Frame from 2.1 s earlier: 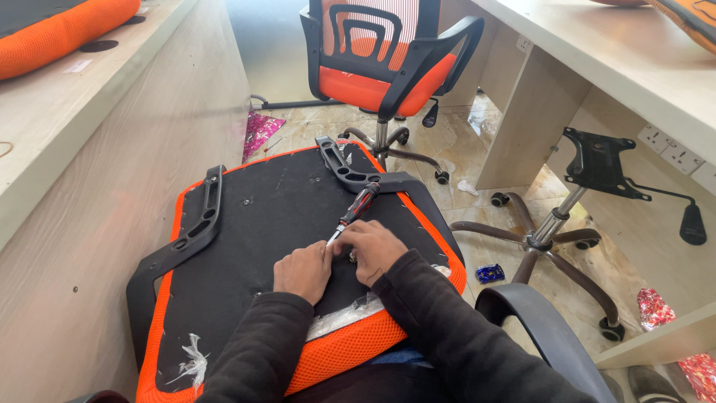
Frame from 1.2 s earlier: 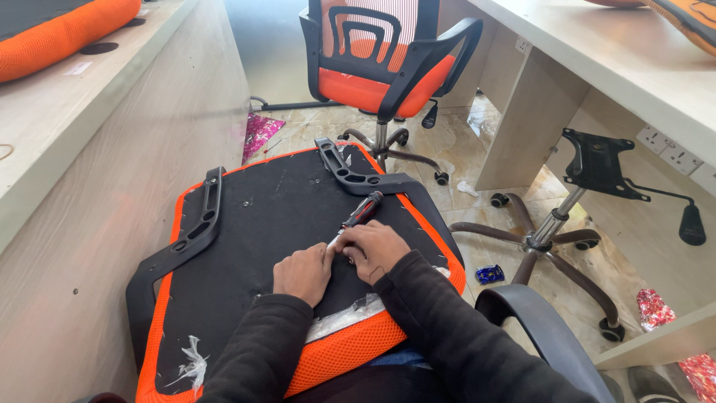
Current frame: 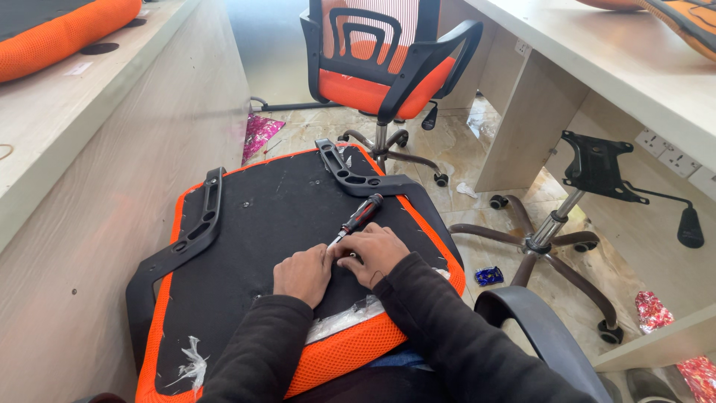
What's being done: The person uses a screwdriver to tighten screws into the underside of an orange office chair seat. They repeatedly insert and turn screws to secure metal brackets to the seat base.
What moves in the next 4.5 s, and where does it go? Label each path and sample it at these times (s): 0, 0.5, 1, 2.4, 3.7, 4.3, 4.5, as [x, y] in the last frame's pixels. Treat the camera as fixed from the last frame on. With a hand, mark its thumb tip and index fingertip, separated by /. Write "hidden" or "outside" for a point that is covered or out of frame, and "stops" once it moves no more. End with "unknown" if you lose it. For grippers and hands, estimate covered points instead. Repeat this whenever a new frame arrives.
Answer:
right hand: [343, 265]/[341, 256] [350, 263]/[344, 261] [351, 261]/[345, 251] [361, 263]/[344, 257] [352, 258]/[352, 253] [357, 258]/[346, 253] [366, 260]/[346, 257]

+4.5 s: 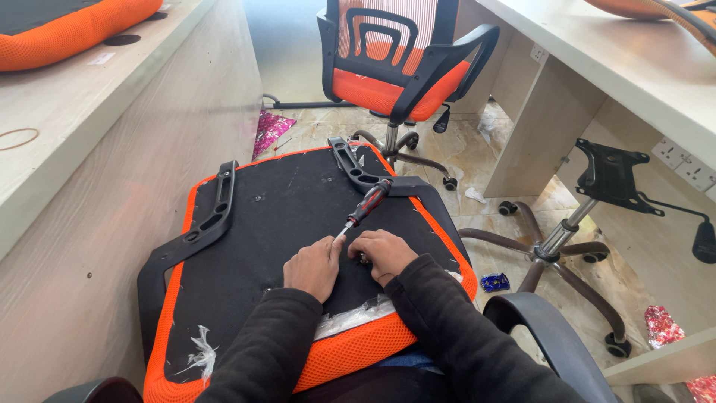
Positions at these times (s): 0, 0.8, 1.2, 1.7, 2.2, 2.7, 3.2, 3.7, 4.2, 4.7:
red and black screwdriver: [360, 210] [363, 210] [363, 208] [358, 208] [357, 210] [352, 206] [349, 207] [349, 206] [344, 205] [322, 196]
small silver screw: [362, 257] [364, 252] [365, 249] [359, 248] [360, 249] [357, 245] [361, 249] [359, 248] [358, 246] [325, 254]
left hand: [342, 237]/[333, 260] [343, 236]/[334, 260] [343, 234]/[335, 258] [340, 233]/[333, 256] [341, 235]/[333, 258] [333, 233]/[327, 252] [331, 232]/[327, 256] [331, 231]/[328, 254] [326, 230]/[327, 256] [315, 221]/[325, 232]
right hand: [375, 260]/[354, 256] [378, 265]/[360, 261] [360, 262]/[359, 248] [363, 254]/[353, 242] [370, 255]/[353, 243] [351, 257]/[354, 241] [358, 261]/[356, 249] [356, 256]/[361, 248] [361, 241]/[350, 232] [330, 249]/[328, 240]

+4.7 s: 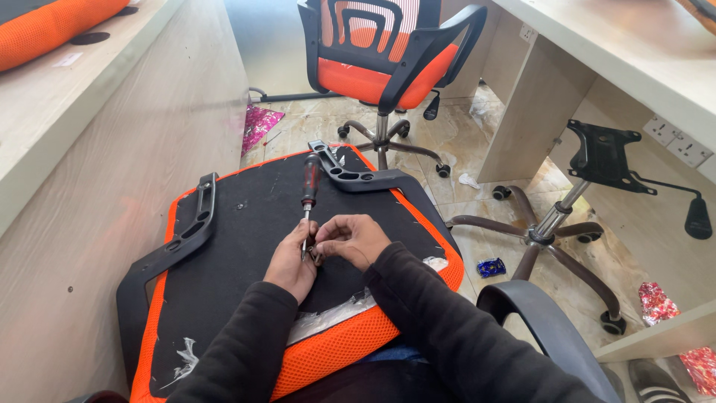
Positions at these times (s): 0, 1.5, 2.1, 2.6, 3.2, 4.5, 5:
red and black screwdriver: [309, 194] [263, 213] [310, 200] [308, 202] [299, 206] stops
small silver screw: [314, 253] [319, 241] [328, 231] [327, 228] [318, 226] stops
left hand: [303, 220]/[313, 230] [293, 220]/[304, 226] [320, 226]/[332, 229] [320, 228]/[330, 235] [311, 227]/[320, 238] stops
right hand: [319, 247]/[317, 239] [330, 241]/[326, 232] [336, 232]/[326, 225] [361, 230]/[353, 223] [353, 255]/[356, 250] [338, 250]/[347, 235] [338, 256]/[365, 252]

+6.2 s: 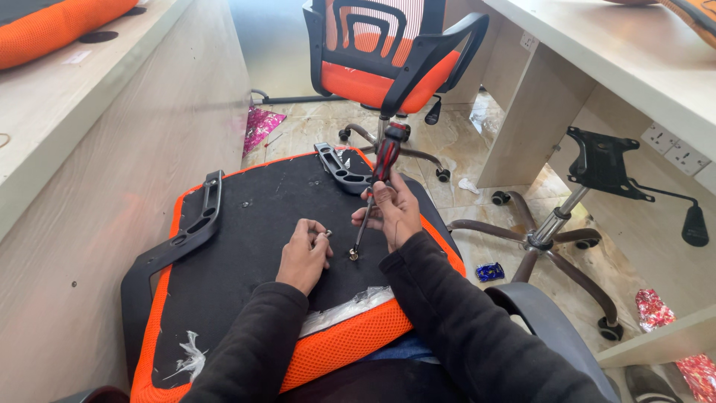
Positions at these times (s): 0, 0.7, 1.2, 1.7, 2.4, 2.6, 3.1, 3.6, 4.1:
red and black screwdriver: [380, 174] [358, 180] [334, 194] [333, 189] [340, 186] [336, 191] [337, 188] stops
small silver screw: [327, 234] [319, 242] [329, 248] [331, 248] hidden hidden hidden hidden hidden
left hand: [323, 235]/[324, 233] [343, 244]/[338, 242] [352, 248]/[353, 244] [351, 248]/[356, 242] [355, 250]/[355, 244] [355, 251]/[351, 245] [357, 251]/[352, 250] [356, 252]/[350, 247] [359, 258]/[351, 246]
right hand: [378, 181]/[378, 165] [347, 202]/[355, 173] [336, 225]/[337, 210] [343, 220]/[332, 215] [344, 218]/[337, 217] [341, 226]/[345, 221] [344, 219]/[336, 216] [342, 221]/[349, 223] [344, 222]/[340, 218]

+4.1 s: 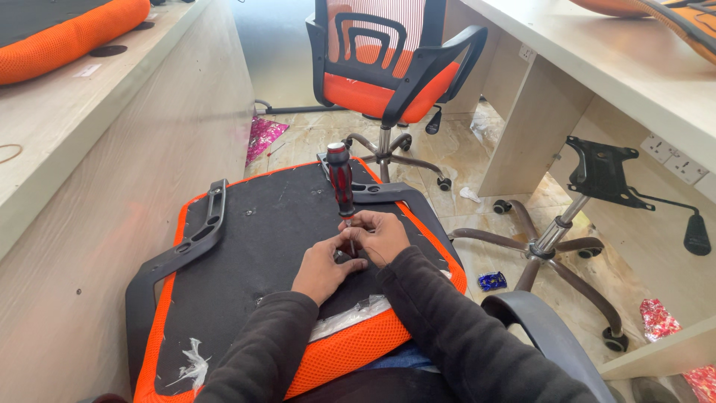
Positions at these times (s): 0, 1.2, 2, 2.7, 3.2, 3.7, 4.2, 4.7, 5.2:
red and black screwdriver: [343, 198] [339, 196] [342, 198] [341, 201] [354, 186] [235, 226] [225, 235] [219, 236] [218, 237]
left hand: [360, 266]/[352, 254] [351, 256]/[354, 249] [352, 256]/[355, 252] [353, 258]/[355, 251] [296, 240]/[303, 245] [220, 279]/[225, 278] [243, 299]/[248, 285] [247, 298]/[248, 287] [251, 299]/[250, 289]
right hand: [345, 230]/[341, 226] [342, 231]/[337, 227] [340, 218]/[335, 201] [341, 216]/[331, 208] [347, 203]/[342, 194] [235, 243]/[230, 236] [230, 255]/[220, 247] [222, 252]/[228, 240] [226, 244]/[212, 254]

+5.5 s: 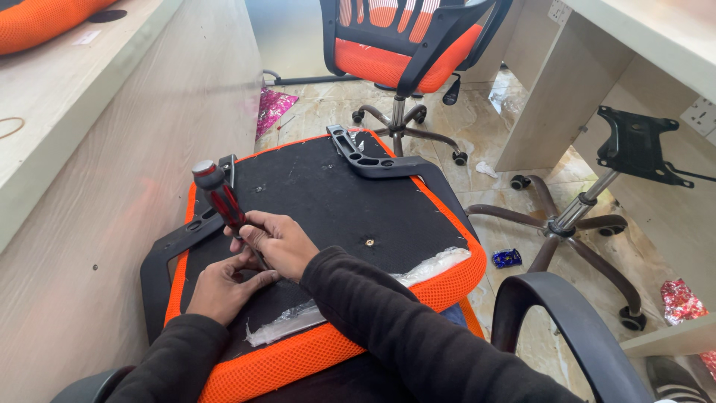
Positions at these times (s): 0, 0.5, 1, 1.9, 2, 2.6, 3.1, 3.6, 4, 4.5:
red and black screwdriver: [232, 216] [229, 219] [220, 224] [245, 208] [245, 206] [232, 214] [230, 215] [228, 211] [226, 210] [221, 210]
right hand: [239, 225]/[224, 231] [255, 242]/[239, 216] [245, 245]/[238, 230] [255, 245]/[245, 235] [253, 245]/[246, 239] [254, 254]/[251, 248] [254, 247]/[248, 232] [251, 246]/[241, 239] [250, 243]/[240, 238] [243, 256]/[243, 243]

